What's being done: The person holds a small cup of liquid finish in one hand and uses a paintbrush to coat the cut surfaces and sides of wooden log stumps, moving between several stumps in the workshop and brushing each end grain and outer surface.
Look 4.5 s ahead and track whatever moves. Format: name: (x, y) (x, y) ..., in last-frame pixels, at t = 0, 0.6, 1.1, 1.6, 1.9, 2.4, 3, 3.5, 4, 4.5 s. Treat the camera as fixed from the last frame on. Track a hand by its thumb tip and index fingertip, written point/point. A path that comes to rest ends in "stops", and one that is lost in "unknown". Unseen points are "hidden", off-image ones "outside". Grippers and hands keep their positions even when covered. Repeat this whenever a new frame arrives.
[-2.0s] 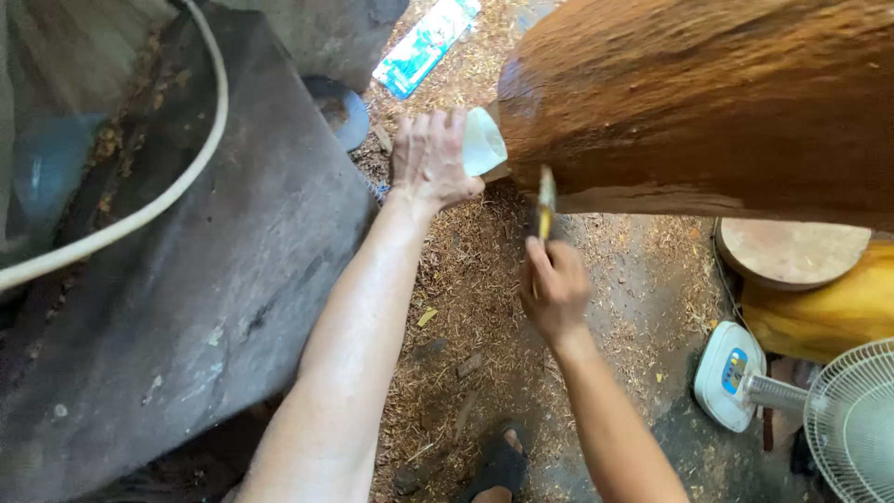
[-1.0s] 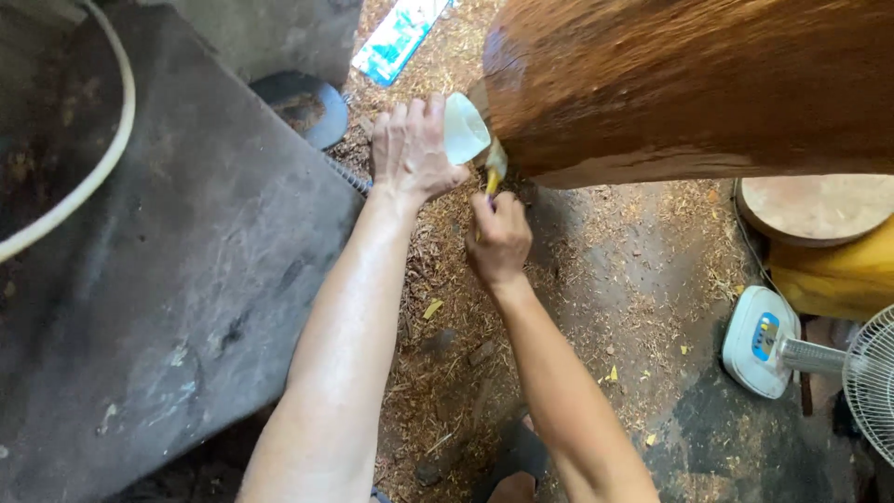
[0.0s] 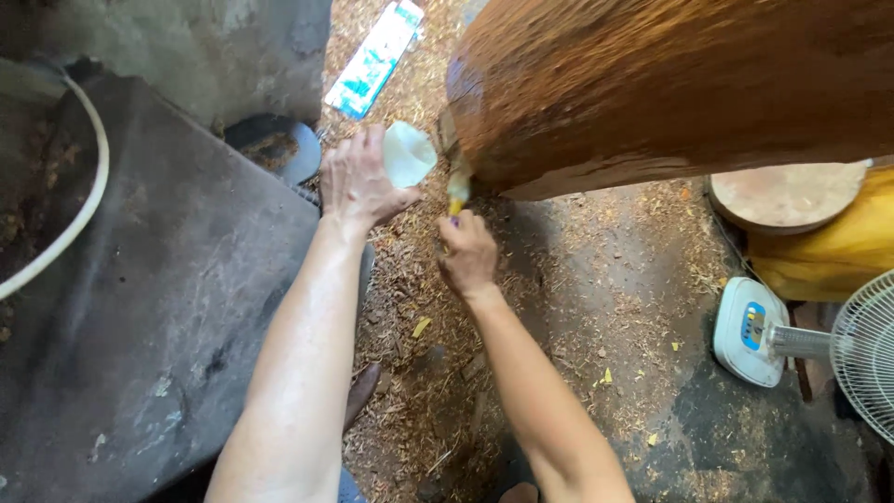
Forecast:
translucent plastic cup with yellow label: (402, 156) (443, 154) (516, 253) (569, 214) (517, 223) (435, 287) (462, 294) (442, 302) (504, 290) (575, 262)
yellow-handled paintbrush: (455, 204) (536, 231) (602, 273) (701, 255) (655, 251) (645, 226) (662, 223) (720, 245) (626, 278) (601, 273)
left hand: (415, 191)/(381, 130) (447, 185)/(428, 125) (494, 280)/(515, 231) (565, 252)/(554, 181) (516, 258)/(504, 185) (442, 320)/(419, 257) (462, 326)/(449, 259) (446, 335)/(429, 270) (486, 318)/(511, 256) (559, 278)/(574, 236)
right hand: (445, 223)/(442, 219) (521, 265)/(511, 255) (627, 294)/(620, 294) (693, 254)/(689, 244) (653, 290)/(656, 278) (627, 269)/(630, 262) (637, 273)/(641, 261) (679, 291)/(698, 280) (639, 292)/(637, 291) (602, 266)/(596, 267)

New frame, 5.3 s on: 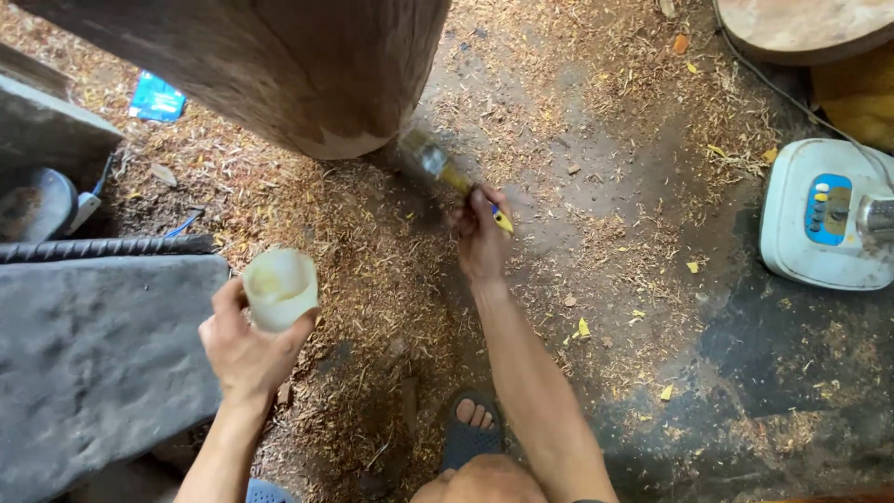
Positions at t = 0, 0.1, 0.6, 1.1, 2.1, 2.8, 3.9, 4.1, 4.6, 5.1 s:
translucent plastic cup with yellow label: (281, 289) (277, 291) (305, 305) (306, 314) (317, 319) (303, 326) (286, 288) (308, 277) (312, 195) (288, 265)
yellow-handled paintbrush: (453, 176) (455, 172) (464, 147) (449, 158) (434, 190) (431, 196) (338, 333) (342, 306) (387, 185) (375, 213)
left hand: (311, 308)/(244, 275) (309, 309)/(242, 279) (330, 324)/(273, 291) (329, 338)/(270, 301) (335, 343)/(286, 302) (324, 351)/(273, 312) (305, 310)/(257, 271) (331, 304)/(286, 256) (334, 233)/(276, 179) (313, 293)/(260, 255)
right hand: (475, 192)/(473, 185) (481, 192)/(479, 186) (489, 173)/(487, 170) (452, 183)/(445, 179) (461, 205)/(453, 198) (469, 232)/(456, 222) (367, 364)/(347, 347) (332, 313)/(322, 303) (403, 222)/(408, 220) (391, 266)/(380, 267)

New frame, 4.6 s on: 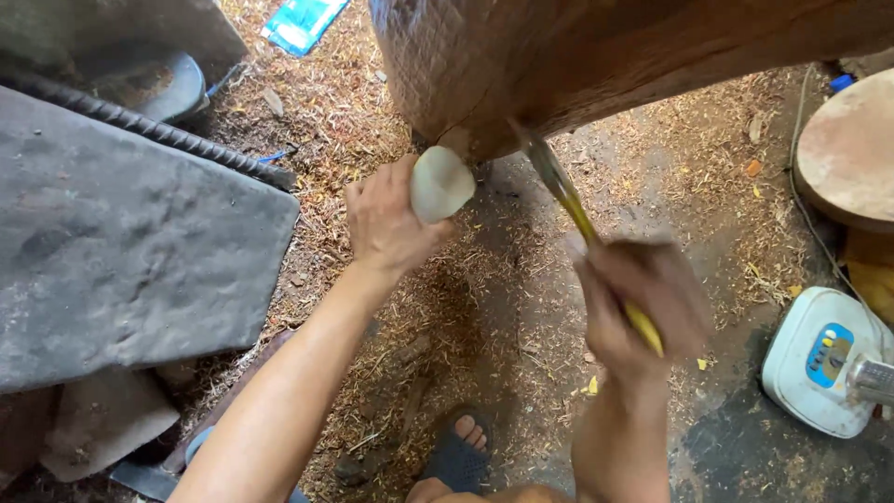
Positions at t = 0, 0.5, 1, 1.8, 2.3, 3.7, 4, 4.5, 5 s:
translucent plastic cup with yellow label: (437, 186) (376, 239) (381, 251) (375, 273) (370, 284) (382, 262) (378, 262) (431, 269) (465, 259)
yellow-handled paintbrush: (577, 217) (528, 231) (450, 210) (483, 224) (482, 226) (476, 211) (449, 190) (324, 124) outside
left hand: (441, 228)/(411, 159) (389, 273)/(354, 220) (392, 286)/(356, 232) (388, 305)/(354, 252) (381, 316)/(349, 264) (399, 294)/(357, 247) (402, 293)/(355, 252) (448, 298)/(413, 256) (483, 300)/(443, 250)
right hand: (575, 253)/(586, 255) (520, 283)/(517, 281) (451, 256)/(445, 246) (483, 251)/(476, 244) (489, 263)/(482, 258) (474, 257)/(455, 249) (449, 220)/(439, 210) (340, 182)/(303, 145) outside

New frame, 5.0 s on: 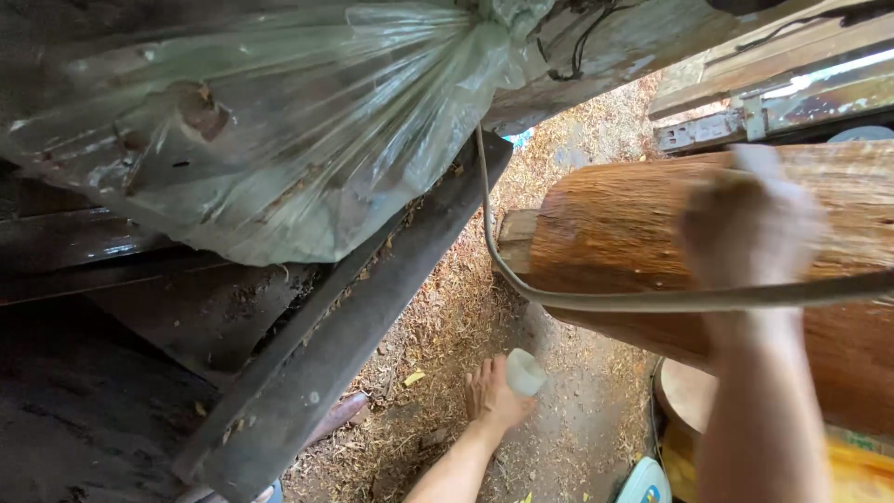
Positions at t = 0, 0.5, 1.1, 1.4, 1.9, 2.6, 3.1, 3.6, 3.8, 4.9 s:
translucent plastic cup with yellow label: (522, 373) (523, 364) (512, 333) (544, 313) (707, 296) outside outside outside outside outside
yellow-handled paintbrush: (747, 168) (662, 163) (814, 230) outside outside outside outside outside outside outside
left hand: (530, 410)/(503, 358) (533, 396)/(506, 350) (522, 358)/(495, 320) (554, 341)/(529, 295) (710, 338)/(701, 261) outside outside outside outside outside
right hand: (704, 175)/(705, 202) (657, 175)/(652, 184) outside outside outside outside outside outside outside outside

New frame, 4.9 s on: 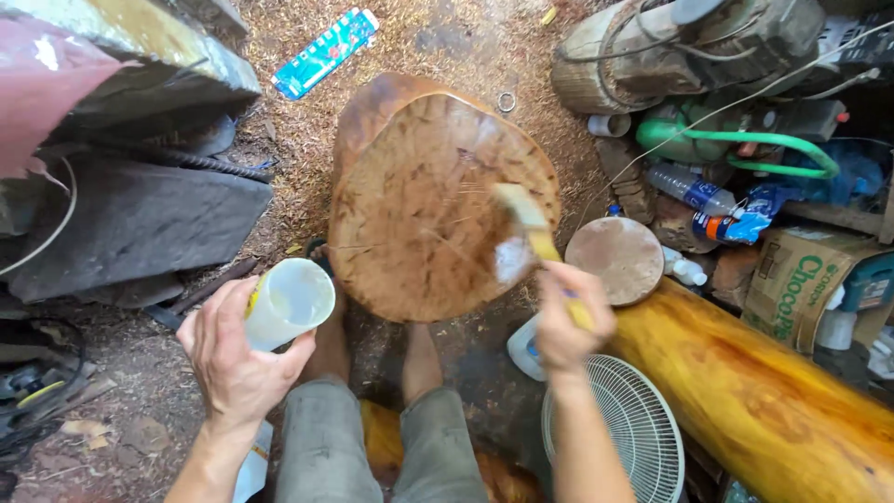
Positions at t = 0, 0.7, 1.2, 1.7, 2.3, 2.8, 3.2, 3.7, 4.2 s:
translucent plastic cup with yellow label: (288, 303) (236, 307) (234, 312) (246, 317) (250, 312) (245, 315) (247, 315) (297, 317) (388, 335)
yellow-handled paintbrush: (545, 247) (556, 213) (510, 148) (503, 230) (512, 236) (438, 204) (356, 336) (439, 369) (518, 324)
left hand: (308, 323)/(258, 277) (264, 331)/(201, 285) (268, 329)/(196, 293) (277, 335)/(211, 296) (280, 331)/(216, 293) (274, 331)/(207, 298) (279, 335)/(214, 302) (318, 337)/(268, 296) (396, 358)/(371, 314)
right hand: (548, 274)/(552, 268) (541, 240)/(536, 238) (507, 184)/(509, 173) (517, 252)/(515, 243) (519, 274)/(509, 264) (463, 228)/(446, 226) (390, 377)/(365, 358) (469, 397)/(456, 389) (517, 365)/(520, 362)

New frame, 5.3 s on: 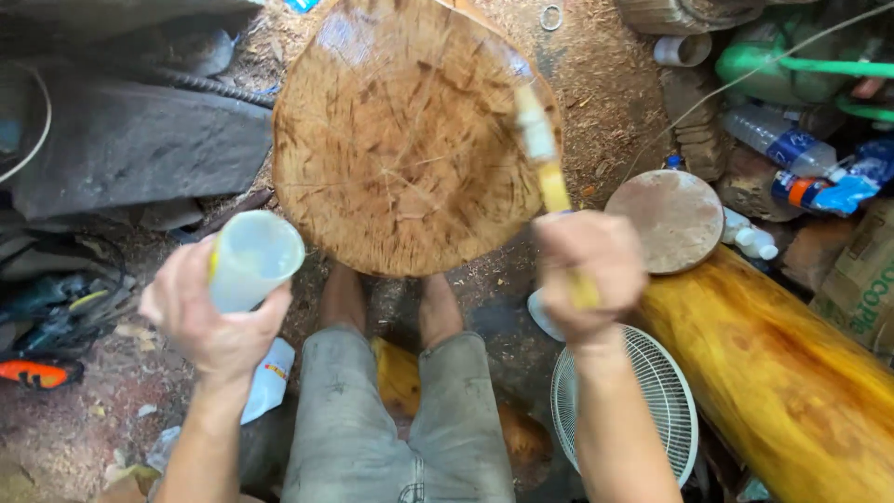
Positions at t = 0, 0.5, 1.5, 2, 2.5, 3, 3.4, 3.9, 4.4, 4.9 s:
translucent plastic cup with yellow label: (253, 261) (232, 260) (259, 277) (241, 282) (192, 286) (178, 288) (179, 293) (180, 303) (188, 313) (189, 301)
yellow-handled paintbrush: (552, 186) (574, 216) (425, 322) (534, 239) (522, 212) (381, 245) (355, 249) (327, 140) (328, 243) (369, 208)
left hand: (282, 280)/(216, 243) (259, 278)/(191, 246) (290, 290)/(223, 263) (275, 296)/(203, 269) (227, 298)/(148, 279) (214, 298)/(133, 279) (212, 311)/(130, 282) (212, 317)/(129, 291) (219, 328)/(142, 305) (213, 316)/(141, 288)
right hand: (549, 229)/(540, 228) (575, 256)/(571, 252) (437, 369)/(427, 357) (535, 293)/(524, 276) (524, 250)/(516, 249) (398, 290)/(379, 286) (361, 294)/(350, 291) (348, 186)/(335, 180) (358, 268)/(342, 269) (364, 267)/(359, 252)

